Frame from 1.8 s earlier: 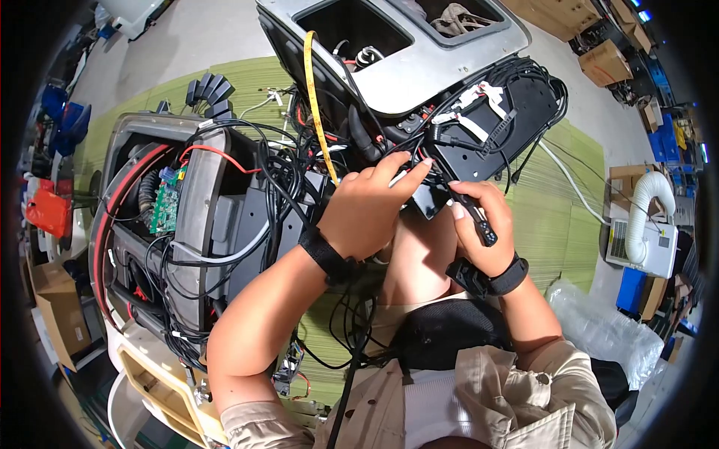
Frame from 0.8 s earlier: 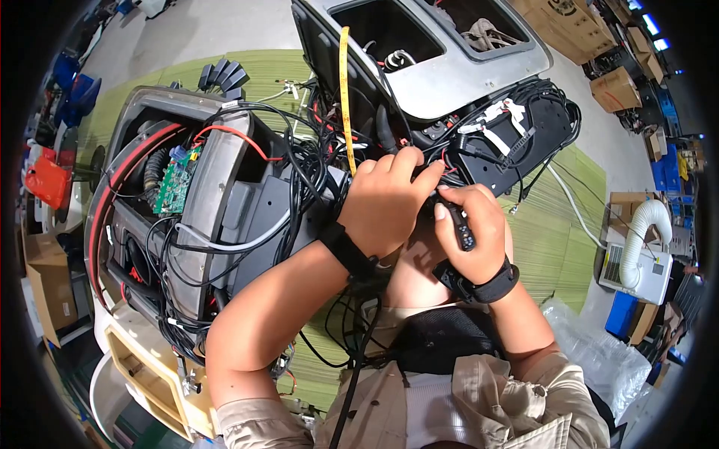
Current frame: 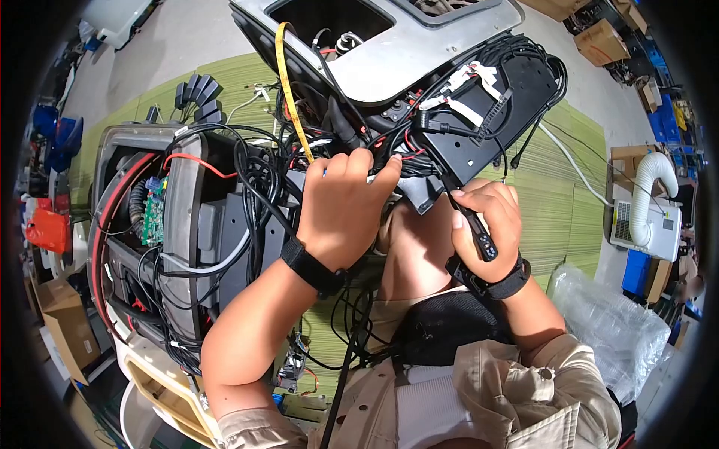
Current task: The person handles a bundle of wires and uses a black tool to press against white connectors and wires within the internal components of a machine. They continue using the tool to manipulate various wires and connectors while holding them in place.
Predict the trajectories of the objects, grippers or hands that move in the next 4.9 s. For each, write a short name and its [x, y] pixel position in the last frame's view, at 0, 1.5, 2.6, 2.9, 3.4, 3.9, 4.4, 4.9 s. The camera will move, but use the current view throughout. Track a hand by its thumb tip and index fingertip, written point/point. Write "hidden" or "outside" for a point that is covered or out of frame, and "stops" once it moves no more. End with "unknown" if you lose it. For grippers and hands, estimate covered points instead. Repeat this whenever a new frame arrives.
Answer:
black voltage tester pen: [474, 226] [490, 179] [465, 207] [496, 200] [468, 198] [468, 187] stops
wire bundle with white connectors: [376, 174] [388, 178] [391, 177] [390, 174] stops
left hand: [368, 192]/[393, 161] [371, 206]/[408, 172] [372, 210]/[405, 176] [371, 209]/[404, 176] [374, 207]/[402, 177] [376, 207]/[400, 176] [374, 212]/[401, 168] [375, 215]/[403, 171]
right hand: [455, 217]/[460, 199] [463, 173]/[459, 170] [440, 216]/[442, 182] [463, 205]/[466, 180] [435, 203]/[439, 177] [437, 199]/[441, 167] stops

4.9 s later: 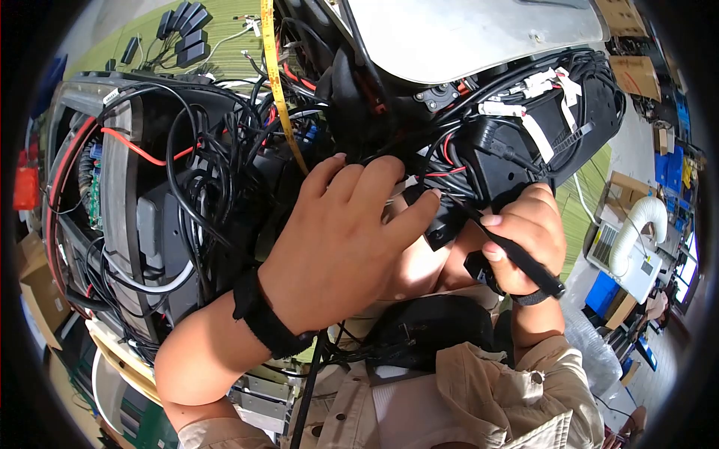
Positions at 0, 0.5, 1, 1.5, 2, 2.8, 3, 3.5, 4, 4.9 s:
black voltage tester pen: [515, 251] [519, 262] [524, 268] [532, 287] [475, 290] [470, 289] [470, 285] [462, 290] [464, 293] [463, 301]
wire bundle with white connectors: [407, 185] [406, 189] [405, 194] [421, 204] [422, 205] [421, 199] [420, 200] [420, 199] [421, 201] [424, 211]
left hand: [376, 244]/[433, 197] [376, 237]/[417, 186] [379, 243]/[398, 216] [402, 229]/[425, 146] [387, 221]/[422, 155] [394, 234]/[421, 161] [392, 231]/[422, 161] [393, 235]/[419, 160] [386, 226]/[420, 158] [393, 231]/[431, 168]
right hand: [473, 245]/[485, 219] [477, 251]/[490, 232] [478, 254]/[497, 232] [494, 311]/[518, 272] [459, 293]/[475, 283] [448, 309]/[460, 284] [451, 304]/[456, 284] [452, 308]/[448, 296] [451, 312]/[449, 302] [450, 317]/[452, 305]

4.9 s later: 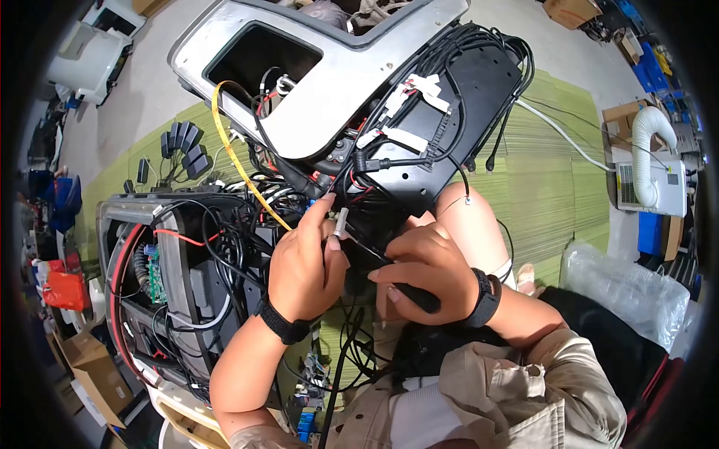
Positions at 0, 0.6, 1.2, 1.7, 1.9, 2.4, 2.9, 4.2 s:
black voltage tester pen: [397, 275] [449, 299] [512, 257] [506, 244] [506, 240] [505, 232] [500, 228] [562, 260]
thin black cable with small plug: [467, 200] [467, 200] [467, 200] [467, 200] [467, 200] [467, 200] [467, 200] [483, 209]
left hand: [331, 243]/[327, 198] [317, 238]/[321, 197] [310, 237]/[322, 201] [310, 241]/[321, 202] [310, 241]/[322, 203] [318, 243]/[327, 205] [359, 259]/[369, 233] [480, 221]/[498, 199]
right hand: [398, 292]/[380, 277] [449, 311]/[439, 300] [502, 270]/[502, 248] [496, 256]/[495, 238] [497, 251]/[495, 234] [516, 230]/[497, 223] [531, 220]/[507, 219] [551, 268]/[559, 247]

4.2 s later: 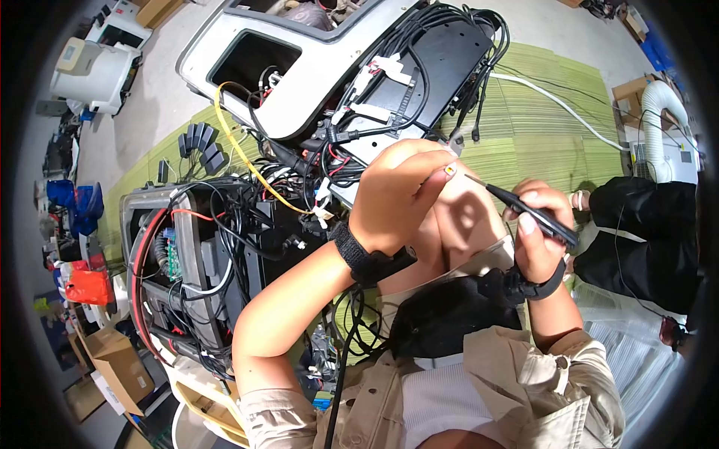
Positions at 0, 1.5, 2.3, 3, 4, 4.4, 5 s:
black voltage tester pen: [528, 211] [536, 193] [562, 191] [555, 198] [396, 103] [380, 105] [364, 114]
thin black cable with small plug: [451, 169] [486, 163] [447, 156] [447, 156] hidden hidden hidden
left hand: [440, 177]/[451, 153] [481, 165]/[480, 155] [441, 170]/[444, 127] [349, 120]/[338, 109] [329, 134]/[321, 108] [329, 141]/[318, 123] [329, 145]/[324, 132]
right hand: [517, 220]/[522, 196] [523, 193]/[527, 179] [552, 192]/[555, 181] [548, 198]/[551, 185] [388, 117]/[397, 87] [381, 90]/[380, 94] [356, 112]/[366, 107]

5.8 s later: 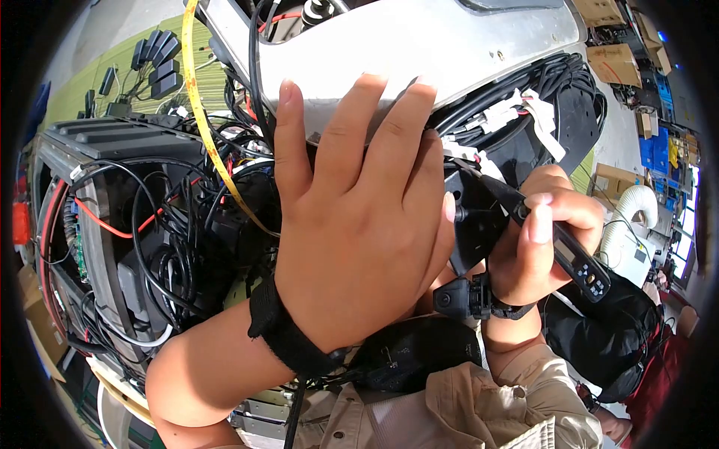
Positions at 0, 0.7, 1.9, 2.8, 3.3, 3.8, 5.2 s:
black voltage tester pen: [543, 230] [571, 237] [585, 170] [583, 161] [583, 161] [598, 164] [587, 153]
wire connector with white label: [476, 158] [488, 175] [537, 212] stops
left hand: [428, 202]/[420, 151] [425, 204]/[437, 170] [443, 231]/[467, 183] [446, 226]/[467, 181] [444, 226]/[460, 177] [439, 227]/[462, 178] [441, 228]/[471, 182]
right hand: [530, 215]/[539, 203] [581, 247]/[580, 221] [571, 139]/[581, 148] [577, 138]/[577, 128] [579, 137]/[576, 132] [597, 135]/[600, 135] [580, 138]/[581, 120]

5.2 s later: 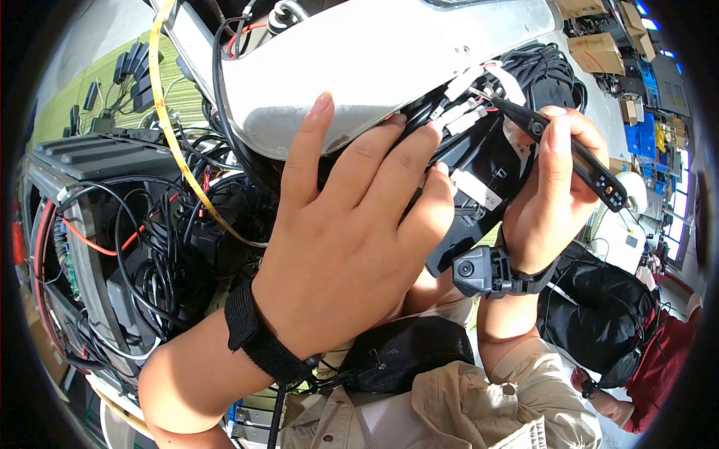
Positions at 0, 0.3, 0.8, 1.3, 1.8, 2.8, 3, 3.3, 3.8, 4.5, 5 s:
black voltage tester pen: [561, 144] [563, 147] [572, 155] [563, 146] [565, 154] outside outside outside hidden hidden outside
left hand: [409, 230]/[437, 182] [408, 228]/[435, 182] [411, 229]/[432, 182] [413, 227]/[432, 179] [412, 227]/[432, 180] outside/[477, 403] outside/[474, 412] [446, 434]/[470, 399] [455, 387]/[463, 370] [459, 423]/[484, 396] [466, 447]/[509, 412]
right hand: [552, 128]/[553, 110] [562, 129]/[566, 111] [567, 125]/[572, 121] [556, 122]/[560, 107] [559, 123]/[561, 121] outside outside unknown

